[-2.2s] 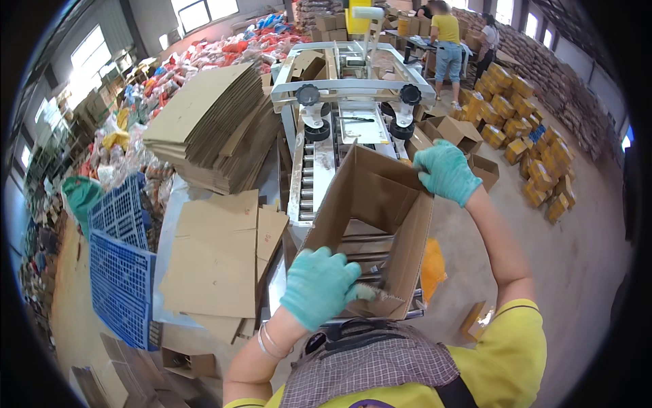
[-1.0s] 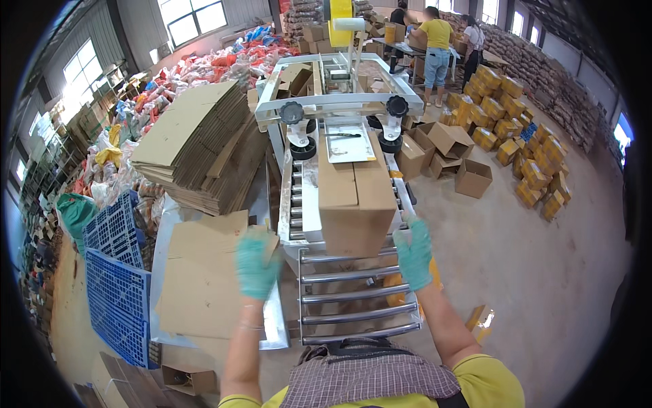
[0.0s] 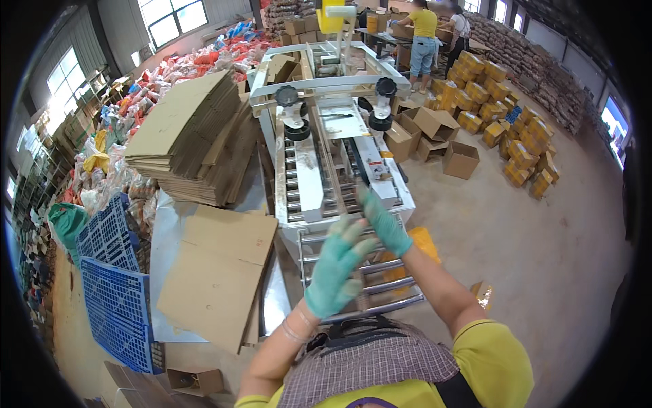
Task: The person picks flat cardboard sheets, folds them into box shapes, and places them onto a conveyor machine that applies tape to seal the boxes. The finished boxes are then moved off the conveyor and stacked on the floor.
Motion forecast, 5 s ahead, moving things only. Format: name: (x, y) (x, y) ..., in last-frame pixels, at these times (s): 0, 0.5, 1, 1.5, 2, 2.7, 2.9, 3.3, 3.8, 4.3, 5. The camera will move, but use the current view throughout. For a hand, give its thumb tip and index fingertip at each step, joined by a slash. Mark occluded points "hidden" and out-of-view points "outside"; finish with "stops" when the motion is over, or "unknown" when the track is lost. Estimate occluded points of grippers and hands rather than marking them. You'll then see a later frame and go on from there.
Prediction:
brown cardboard box: (336, 194) (345, 202) (346, 229) (381, 208) (373, 192) (370, 179) (367, 173) (361, 168) (366, 169) (357, 196) (347, 178)
thin black knife: (337, 116) (337, 116) (337, 116) hidden hidden (384, 165) hidden hidden hidden hidden (339, 120)
left hand: (366, 289)/(365, 239) (369, 278)/(349, 262) (328, 244)/(309, 226) (409, 277)/(410, 240) (373, 245)/(374, 221) (381, 242)/(376, 224) (377, 236)/(377, 222) (371, 234)/(375, 219) (384, 232)/(380, 214) (381, 236)/(373, 210) (337, 236)/(332, 210)
right hand: (363, 214)/(354, 195) (373, 160)/(365, 130) (343, 189)/(333, 177) (347, 131)/(342, 120) (324, 123)/(323, 122) (391, 174)/(387, 168) (365, 130)/(364, 127) (354, 140)/(355, 138) (366, 164)/(363, 163) (335, 121)/(332, 111) (394, 206)/(402, 183)

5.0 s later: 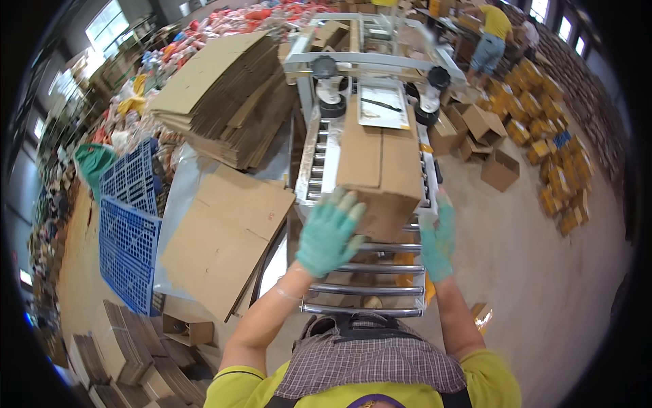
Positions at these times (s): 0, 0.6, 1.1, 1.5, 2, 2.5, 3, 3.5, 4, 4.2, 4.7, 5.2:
brown cardboard box: (379, 168) (377, 135) (377, 135) hidden hidden hidden hidden hidden hidden hidden hidden hidden
brown cardboard box: (226, 238) (233, 235) (238, 226) (327, 222) (395, 225) (375, 231) (383, 232) (385, 168) (369, 142) (369, 142) hidden hidden
brown cardboard box: hidden hidden hidden (221, 231) (221, 231) (221, 231) (221, 231) (221, 231) (223, 232) (224, 232) (256, 231) (379, 194)
left hand: (350, 234)/(351, 205) (192, 252)/(172, 251) (200, 273)/(189, 276) (258, 277)/(259, 264) (437, 327)/(462, 277) (368, 274)/(355, 262) (382, 308)/(374, 247) (403, 204)/(407, 180) (196, 257)/(183, 261) (191, 261)/(178, 266) (207, 281)/(202, 285) (424, 303)/(439, 245)
right hand: (420, 217)/(435, 194) (303, 293)/(301, 288) (284, 240)/(286, 248) (396, 250)/(386, 254) (395, 195)/(392, 164) (436, 167)/(433, 156) (362, 164)/(364, 136) (413, 199)/(421, 181) (319, 262)/(321, 257) (285, 255)/(289, 253) (329, 233)/(330, 239) (399, 182)/(398, 149)

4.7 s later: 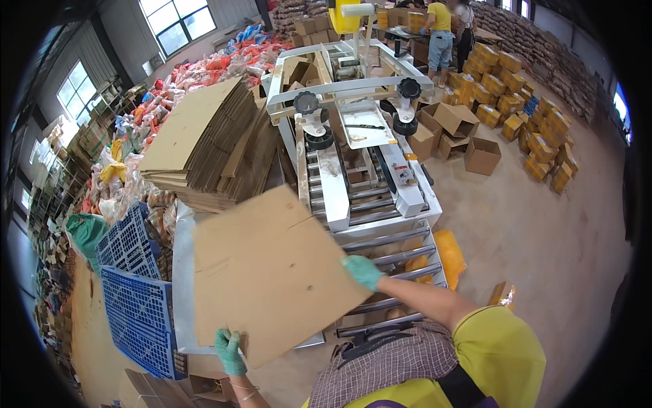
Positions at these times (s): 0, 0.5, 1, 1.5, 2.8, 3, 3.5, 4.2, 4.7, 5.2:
brown cardboard box: (273, 273) (387, 206) (385, 217) (379, 229) (402, 151) (402, 151) hidden hidden hidden hidden
brown cardboard box: hidden (244, 279) (244, 279) (244, 279) (244, 279) (261, 268) (352, 253) (407, 222) (380, 228) (371, 223)
left hand: (238, 331)/(232, 337) (456, 285)/(453, 232) (399, 257)/(373, 259) (381, 262)/(358, 219) (228, 307)/(220, 310) (249, 295)/(240, 294) (297, 322)/(283, 287) (450, 289)/(448, 237) (396, 294)/(376, 279) (361, 236)/(353, 212)
right hand: (343, 258)/(345, 264) (401, 191)/(391, 162) (424, 151)/(413, 138) (356, 179)/(359, 148) (292, 293)/(299, 292) (294, 287)/(298, 289) (386, 278)/(389, 289) (393, 185)/(389, 165) (415, 151)/(405, 133) (353, 178)/(356, 149)

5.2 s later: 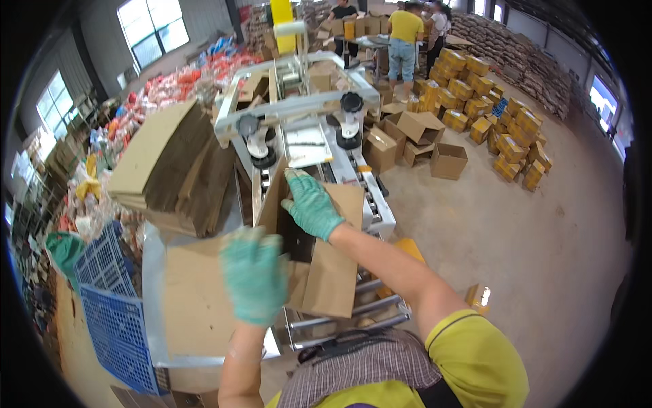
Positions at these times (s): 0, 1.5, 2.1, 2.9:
brown cardboard box: (311, 240) (303, 172) hidden hidden
brown cardboard box: (199, 298) (230, 297) (271, 233) (288, 261)
left hand: (288, 256)/(277, 234) (205, 347)/(200, 352) (364, 308)/(367, 255) (332, 296)/(308, 289)
right hand: (287, 198)/(287, 170) (276, 291)/(284, 294) (335, 228)/(331, 203) (356, 196)/(345, 190)

